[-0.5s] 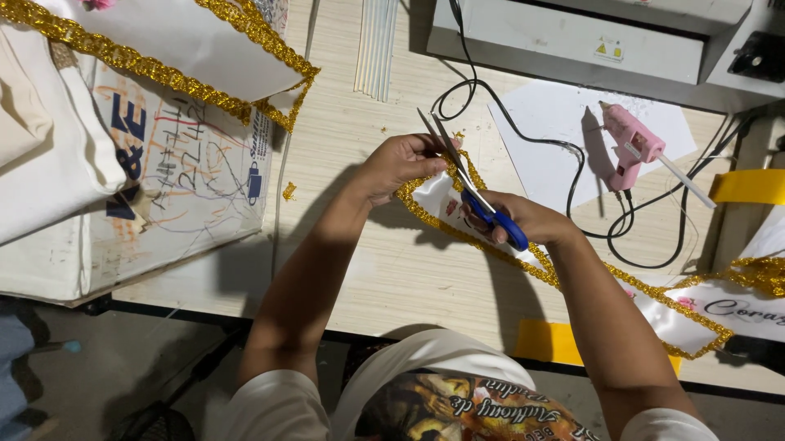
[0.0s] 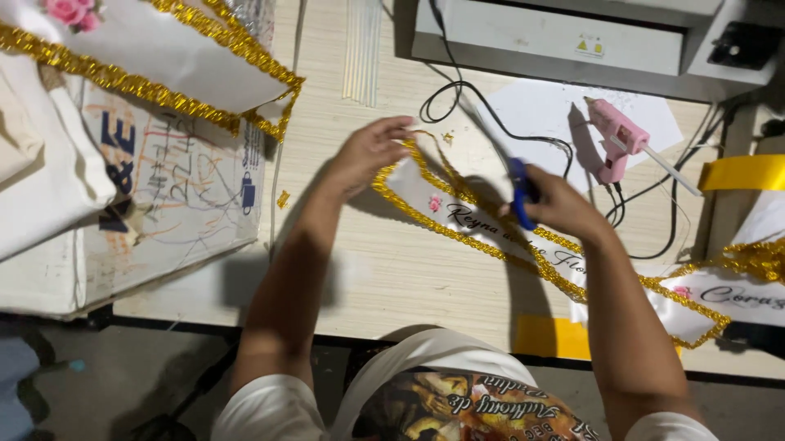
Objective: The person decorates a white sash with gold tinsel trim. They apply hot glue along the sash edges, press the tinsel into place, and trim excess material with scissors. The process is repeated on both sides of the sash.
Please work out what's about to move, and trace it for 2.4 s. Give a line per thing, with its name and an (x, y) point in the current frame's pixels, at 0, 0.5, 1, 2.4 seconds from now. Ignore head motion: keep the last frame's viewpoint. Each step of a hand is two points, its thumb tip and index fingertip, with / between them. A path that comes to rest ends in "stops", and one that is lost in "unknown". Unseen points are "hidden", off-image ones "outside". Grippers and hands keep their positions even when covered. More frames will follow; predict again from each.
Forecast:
blue-handled scissors: (513, 169) (634, 222) (622, 210) (649, 212)
white gold-trimmed "Reyna de las Flores" sash: (537, 250) (504, 228) (515, 218) (523, 173)
left hand: (406, 154)/(411, 121) (344, 139)/(340, 124) (386, 121)/(382, 114) (327, 63)/(320, 49)
right hand: (507, 217)/(510, 177) (650, 260)/(656, 235) (640, 240)/(648, 213) (687, 263)/(685, 263)

